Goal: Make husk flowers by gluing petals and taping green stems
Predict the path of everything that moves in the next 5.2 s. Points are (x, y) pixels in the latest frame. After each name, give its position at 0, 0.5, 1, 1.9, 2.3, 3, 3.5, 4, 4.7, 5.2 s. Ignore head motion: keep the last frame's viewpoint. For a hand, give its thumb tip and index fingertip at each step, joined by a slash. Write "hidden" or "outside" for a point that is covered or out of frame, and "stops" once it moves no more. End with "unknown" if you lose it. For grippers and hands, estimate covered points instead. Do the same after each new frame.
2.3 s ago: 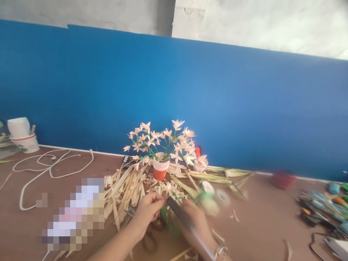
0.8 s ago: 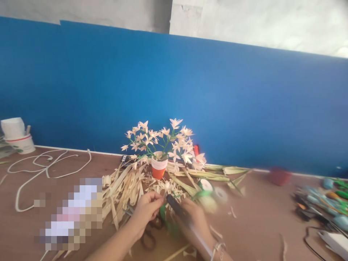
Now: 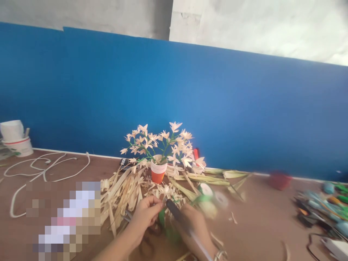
black hot glue gun: (180, 217) (178, 221) (184, 225) (232, 215) stops
small husk flower on a stem: (163, 201) (162, 203) (161, 198) (157, 184) (147, 179) (154, 184) (160, 186) stops
green floral tape strip: (163, 218) (163, 218) (163, 218) (162, 216) (164, 198) (161, 197) (160, 194) (169, 195) (170, 195) (171, 196)
left hand: (165, 202)/(160, 208) (165, 203)/(162, 208) (163, 199)/(161, 202) (158, 193)/(157, 194) (153, 189)/(151, 190) (159, 193)/(157, 194) (161, 198)/(158, 201) (162, 198)/(160, 202) stops
right hand: (176, 218)/(180, 228) (176, 222)/(179, 229) (191, 223)/(190, 226) (164, 229)/(168, 233) (175, 208)/(174, 211) (165, 201)/(164, 203) (162, 196)/(163, 198) (163, 194)/(165, 197) (163, 192)/(165, 195) (164, 193)/(167, 196)

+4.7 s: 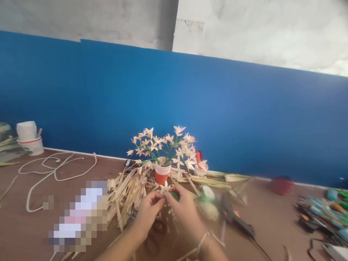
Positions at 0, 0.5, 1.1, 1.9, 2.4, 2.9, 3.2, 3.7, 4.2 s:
green floral tape strip: (174, 196) (175, 197) (173, 197) (163, 191) (165, 198) stops
left hand: (168, 198)/(165, 202) (168, 198)/(165, 202) (167, 200)/(167, 203) (166, 197)/(165, 201) (163, 192)/(162, 189) (164, 194)/(163, 198) stops
right hand: (167, 193)/(168, 196) (168, 193)/(171, 197) (169, 194)/(165, 198) (165, 195)/(163, 197) (169, 194)/(166, 197) (165, 194)/(165, 198) (166, 194)/(164, 203) (165, 198)/(165, 205) (166, 196)/(165, 201)

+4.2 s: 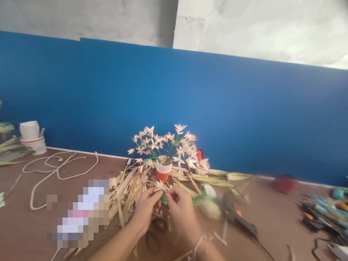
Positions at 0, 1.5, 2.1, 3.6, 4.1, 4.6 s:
small husk flower on a stem: (160, 186) (158, 187) (159, 187) (164, 190) stops
green floral tape strip: (164, 198) (166, 194) (163, 192) (168, 200) (171, 203) (171, 204)
left hand: (165, 191)/(163, 194) (165, 192)/(165, 195) (165, 191)/(164, 192) (170, 195)/(165, 203) (170, 198)/(167, 205) (171, 198)/(166, 204)

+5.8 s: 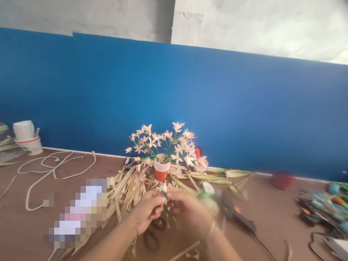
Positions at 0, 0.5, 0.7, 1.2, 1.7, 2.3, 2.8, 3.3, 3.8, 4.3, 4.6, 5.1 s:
green floral tape strip: (166, 197) (166, 204) (166, 202) (167, 204) (167, 204) (167, 205) (167, 205) (166, 205) (166, 204) (167, 207) stops
left hand: (168, 199)/(163, 200) (167, 202)/(163, 203) (167, 201)/(163, 201) (166, 202)/(163, 198) (167, 201)/(164, 202) (167, 201)/(165, 204) (167, 202)/(163, 203) (165, 202)/(163, 205) (167, 204)/(163, 203) (166, 207)/(163, 203) stops

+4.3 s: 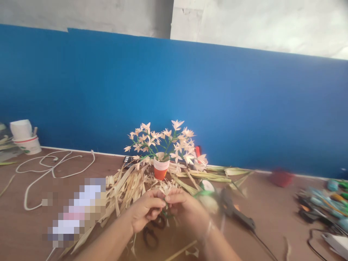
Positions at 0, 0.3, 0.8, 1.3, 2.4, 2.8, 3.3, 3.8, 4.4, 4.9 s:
small husk flower on a stem: (165, 189) (165, 189) (164, 190) (164, 192) (164, 197) stops
left hand: (165, 206)/(163, 201) (165, 205)/(162, 200) (165, 206)/(162, 201) (166, 205)/(163, 208) (165, 207)/(164, 207) (166, 207)/(164, 207) (166, 206)/(165, 207) (165, 207)/(163, 208) (167, 208)/(169, 208) (166, 207)/(167, 208)

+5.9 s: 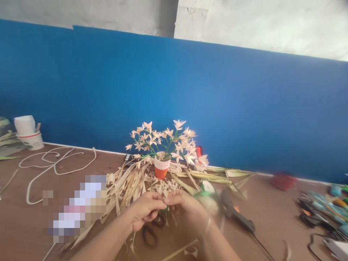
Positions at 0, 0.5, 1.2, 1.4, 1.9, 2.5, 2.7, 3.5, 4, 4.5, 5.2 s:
small husk flower on a stem: (165, 196) (165, 197) (164, 196) (166, 192) (161, 183) (156, 182) (155, 183) (155, 180) (156, 181) (165, 185) (163, 185)
green floral tape strip: (167, 209) (167, 208) (166, 210) (166, 205) (164, 193) (163, 194) (162, 193) (162, 195) (164, 198) (169, 203) (167, 202)
left hand: (167, 206)/(164, 206) (167, 206)/(167, 207) (166, 208)/(166, 207) (166, 204)/(166, 206) (165, 193)/(162, 194) (163, 188)/(163, 189) (164, 188)/(162, 189) (162, 185)/(163, 191) (163, 186)/(163, 190) (160, 190)/(169, 187) (160, 189)/(163, 190)
right hand: (165, 203)/(170, 205) (166, 200)/(170, 204) (165, 202)/(171, 205) (166, 195)/(169, 201) (165, 196)/(166, 200) (168, 190)/(166, 193) (166, 191)/(165, 195) (162, 188)/(162, 194) (163, 188)/(164, 193) (170, 191)/(167, 195) (165, 191)/(168, 197)

